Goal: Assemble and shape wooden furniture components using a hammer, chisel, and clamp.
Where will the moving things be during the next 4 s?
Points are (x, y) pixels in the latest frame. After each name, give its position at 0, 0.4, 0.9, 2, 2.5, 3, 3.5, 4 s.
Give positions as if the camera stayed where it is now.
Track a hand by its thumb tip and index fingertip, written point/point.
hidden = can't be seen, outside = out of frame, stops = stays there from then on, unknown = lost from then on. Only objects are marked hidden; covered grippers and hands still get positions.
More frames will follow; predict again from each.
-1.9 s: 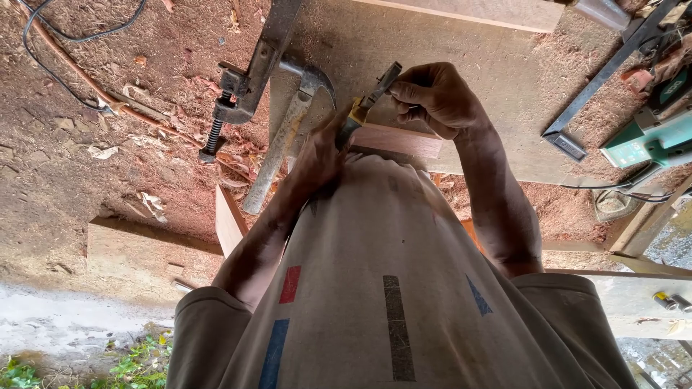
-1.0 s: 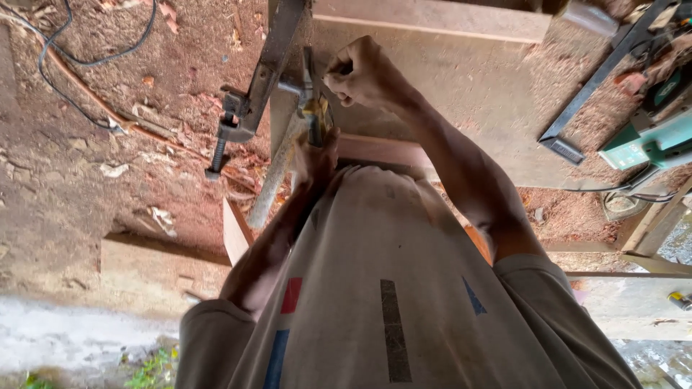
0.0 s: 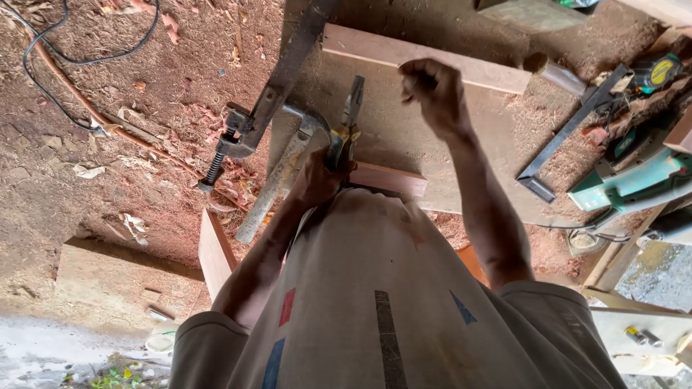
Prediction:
yellow and black handled pliers: (347, 125) (362, 144) (364, 144) (366, 152) (363, 154) (359, 157) (360, 155) (334, 138)
small nail: hidden (392, 122) (391, 131) (388, 137) (386, 138) (382, 143) (382, 141) hidden
left hand: (353, 166)/(348, 166) (369, 178)/(358, 184) (354, 178)/(355, 158) (352, 177)/(356, 147) (353, 177)/(355, 150) (357, 184)/(354, 176) (358, 181)/(347, 167) (346, 163)/(340, 169)
right hand: (405, 76)/(400, 73) (394, 130)/(394, 125) (397, 139)/(392, 139) (394, 141)/(391, 141) (393, 143)/(387, 144) (390, 146)/(383, 146) (389, 145)/(385, 148) (355, 120)/(354, 124)

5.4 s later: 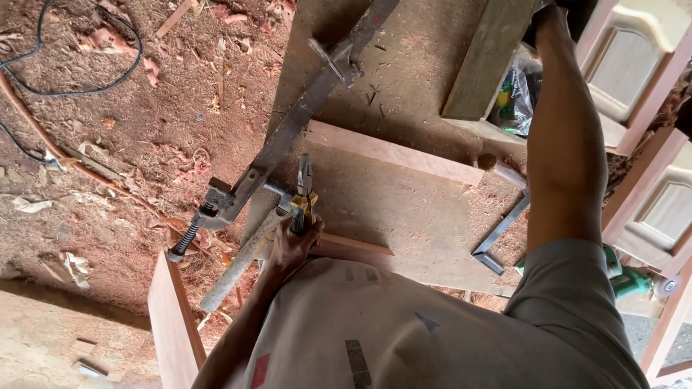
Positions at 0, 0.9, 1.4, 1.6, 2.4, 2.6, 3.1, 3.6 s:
yellow and black handled pliers: (304, 197) (308, 203) (343, 230) (343, 233) (343, 236) (337, 228) (286, 216) (284, 198)
left hand: (321, 218)/(320, 237) (327, 228)/(316, 250) (349, 260)/(333, 254) (342, 263)/(327, 255) (335, 261)/(340, 234) (330, 258)/(326, 247) (306, 241)/(302, 259) (312, 217)/(314, 226)
right hand: outside (444, 164)/(448, 152) (369, 228)/(370, 222) (369, 230)/(369, 227) (377, 231)/(374, 236) (372, 233)/(368, 232) (305, 203)/(309, 206) (294, 153)/(302, 155)

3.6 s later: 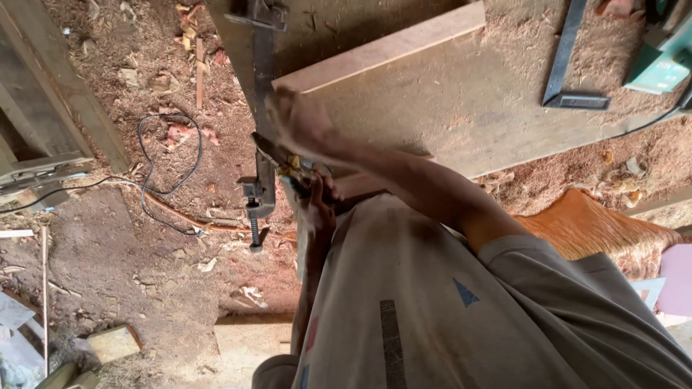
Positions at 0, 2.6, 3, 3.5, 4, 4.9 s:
metal try square: (567, 45) (567, 45) (567, 45) (567, 45) (567, 45) (396, 94)
wooden raised-panel cabinet door: hidden outside (547, 68) (397, 110) (384, 115) (366, 125)
left hand: (319, 167)/(330, 174) (334, 203)/(328, 196) (367, 175)/(369, 159) (348, 172)/(332, 156) (347, 183)/(329, 166) (387, 199)/(377, 183)
right hand: (267, 122)/(278, 120) outside (684, 78)/(642, 81) (471, 61)/(457, 67) (458, 67)/(457, 70) (374, 163)/(386, 159)

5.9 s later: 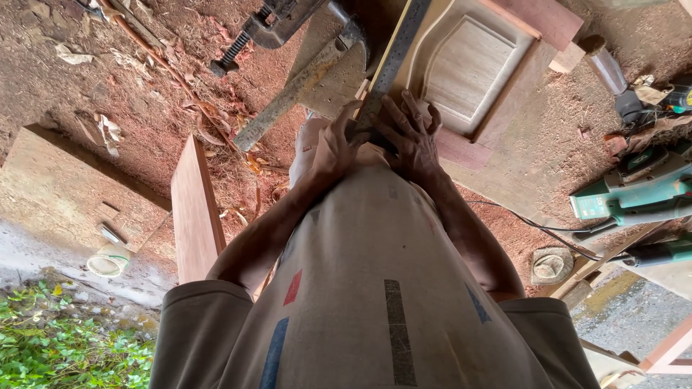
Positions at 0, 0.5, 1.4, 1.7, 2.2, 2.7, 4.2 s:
claw hammer: (297, 85) (297, 85) (316, 81) (307, 126) (296, 149) (296, 150) (300, 94)
metal try square: (393, 59) (393, 65) (384, 66) (413, 71) (474, 36) (472, 46) (394, 75)
left hand: (372, 135)/(364, 102) (361, 133)/(357, 112) (313, 91)/(326, 71) (317, 121)/(322, 114) (310, 146)/(303, 123) (311, 155)/(317, 122) (315, 90)/(304, 56)
right hand: (382, 143)/(368, 117) (379, 144)/(369, 117) (373, 145)/(371, 117) (396, 146)/(401, 128) (432, 91)/(475, 59) (437, 89)/(472, 57) (363, 150)/(378, 116)

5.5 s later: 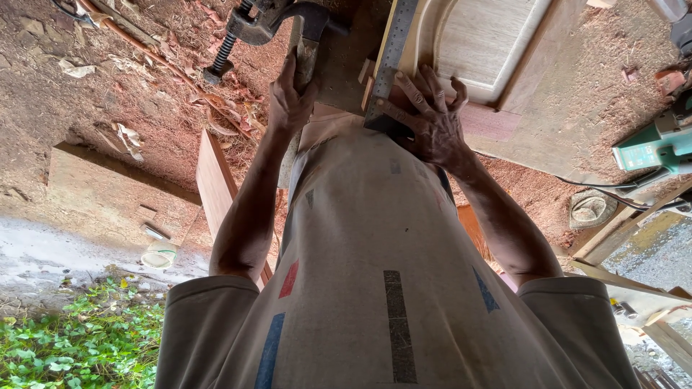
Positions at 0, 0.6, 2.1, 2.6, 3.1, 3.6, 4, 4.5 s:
claw hammer: (299, 86) (299, 86) (299, 101) (305, 145) (303, 143) (305, 136) (311, 133) (308, 115)
metal try square: (391, 52) (392, 51) (392, 53) (391, 55) (391, 54) (392, 56) (391, 54) (421, 55)
left hand: (311, 80)/(295, 46) (313, 78)/(296, 46) (315, 89)/(311, 64) (320, 138)/(311, 119) (316, 136)/(310, 119) (317, 129)/(312, 110) (325, 128)/(320, 115) (322, 112)/(306, 81)
right hand: (381, 139)/(378, 100) (383, 141)/(379, 101) (381, 133)/(378, 103) (382, 139)/(378, 100) (381, 137)/(381, 102) (381, 138)/(380, 102) (380, 138)/(380, 100) (415, 137)/(408, 116)

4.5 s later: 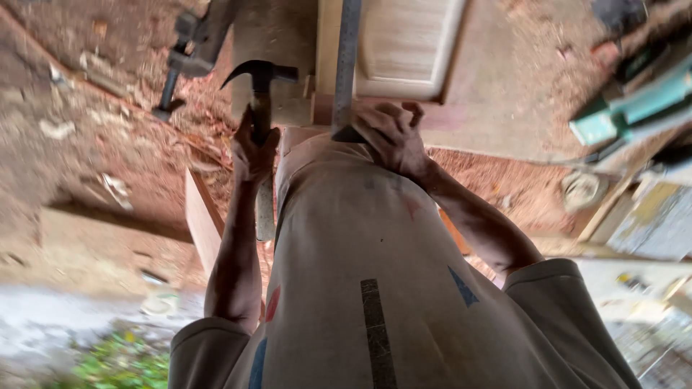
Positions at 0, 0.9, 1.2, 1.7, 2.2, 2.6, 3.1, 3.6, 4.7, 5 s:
claw hammer: (262, 135) (268, 90) stops
metal try square: (346, 59) (478, 78) (484, 75) (487, 78) (475, 77) (476, 79) (533, 126) (514, 69) (580, 42) (580, 42)
wooden raised-panel cabinet door: (402, 38) (420, 33) (430, 28) (423, 31) (411, 28) (404, 27) (401, 29) (394, 29) stops
long steel bar clamp: (214, 30) (214, 30) (214, 30) (214, 30) (214, 30) (214, 30) (214, 30) (214, 30) outside (360, 11)
left hand: (274, 130)/(253, 103) (386, 98)/(395, 75) (399, 95)/(403, 74) (400, 98)/(403, 76) (395, 97)/(400, 75) (393, 96)/(400, 75) (398, 89)/(405, 70) (226, 68)/outside (397, 106)/(389, 94) (402, 140)/(387, 115)
right hand: (359, 138)/(347, 119) (426, 130)/(433, 128) (426, 129)/(432, 127) (427, 132)/(431, 130) (426, 131)/(426, 131) (429, 134)/(429, 131) (491, 166)/(521, 161) (453, 144)/(483, 113) (370, 13)/outside (382, 53)/(378, 18)

